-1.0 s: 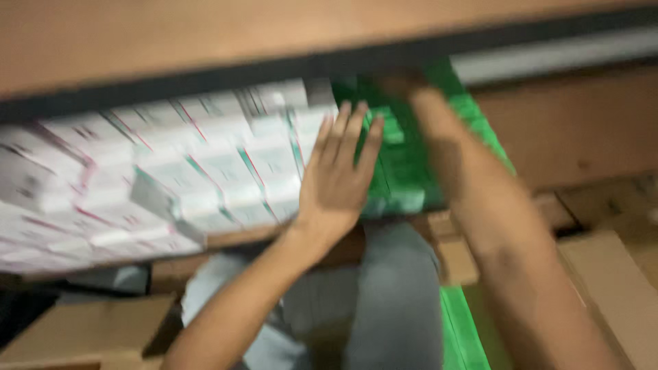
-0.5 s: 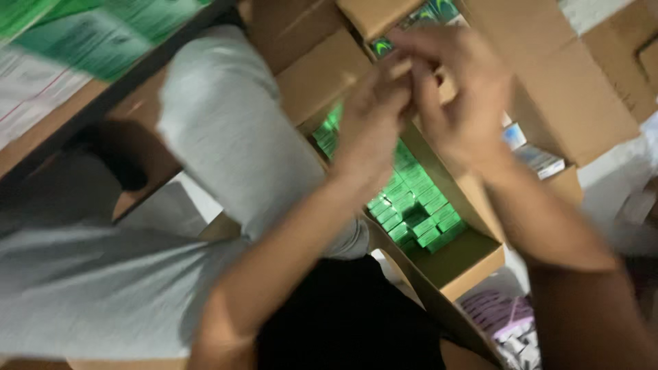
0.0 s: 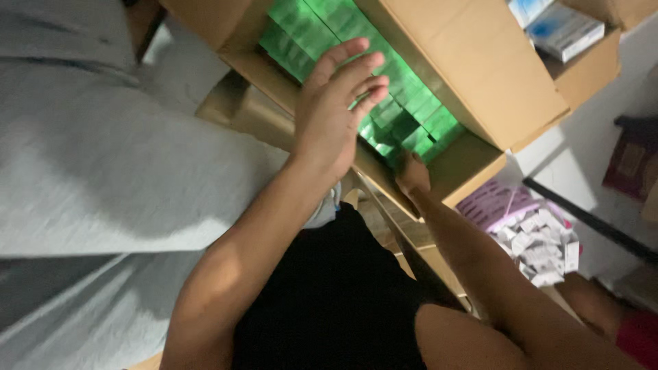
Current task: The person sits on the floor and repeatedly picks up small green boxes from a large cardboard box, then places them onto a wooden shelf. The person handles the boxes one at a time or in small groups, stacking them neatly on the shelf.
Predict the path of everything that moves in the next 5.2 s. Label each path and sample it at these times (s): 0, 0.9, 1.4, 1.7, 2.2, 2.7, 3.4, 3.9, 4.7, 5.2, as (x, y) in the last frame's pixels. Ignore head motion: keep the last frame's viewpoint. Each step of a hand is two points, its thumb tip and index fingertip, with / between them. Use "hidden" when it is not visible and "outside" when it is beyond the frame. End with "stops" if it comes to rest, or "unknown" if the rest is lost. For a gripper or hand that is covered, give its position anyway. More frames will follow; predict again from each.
small green ceftriaxone box: hidden hidden (358, 133) (118, 151) hidden outside outside hidden hidden hidden
small green ceftriaxone box: hidden (382, 115) (391, 85) (234, 192) outside hidden outside hidden hidden hidden
left hand: (371, 67)/(365, 49) (361, 57)/(350, 30) (378, 178)/(360, 46) (283, 241)/outside unknown
right hand: (399, 165)/(402, 153) (368, 130)/(392, 100) (394, 131)/(447, 48) unknown

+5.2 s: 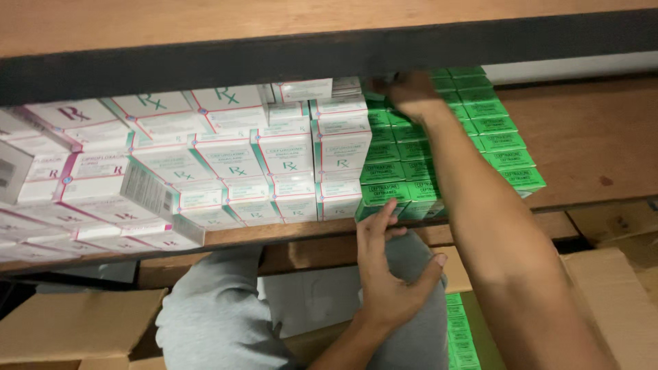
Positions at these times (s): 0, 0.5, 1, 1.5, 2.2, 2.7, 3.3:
small green ceftriaxone box: hidden hidden hidden hidden hidden (434, 339) (458, 329)
left hand: (440, 255)/(392, 199) (435, 252)/(390, 198) (456, 271)/(443, 236) (454, 278)/(485, 297) (447, 273)/(479, 290) (445, 273)/(476, 289) (479, 290)/(473, 276)
right hand: (369, 82)/(373, 62) (379, 91)/(384, 67) (502, 228)/(497, 191) outside/(466, 369) (434, 361)/(434, 342) (427, 354)/(429, 339) (450, 343)/(471, 322)

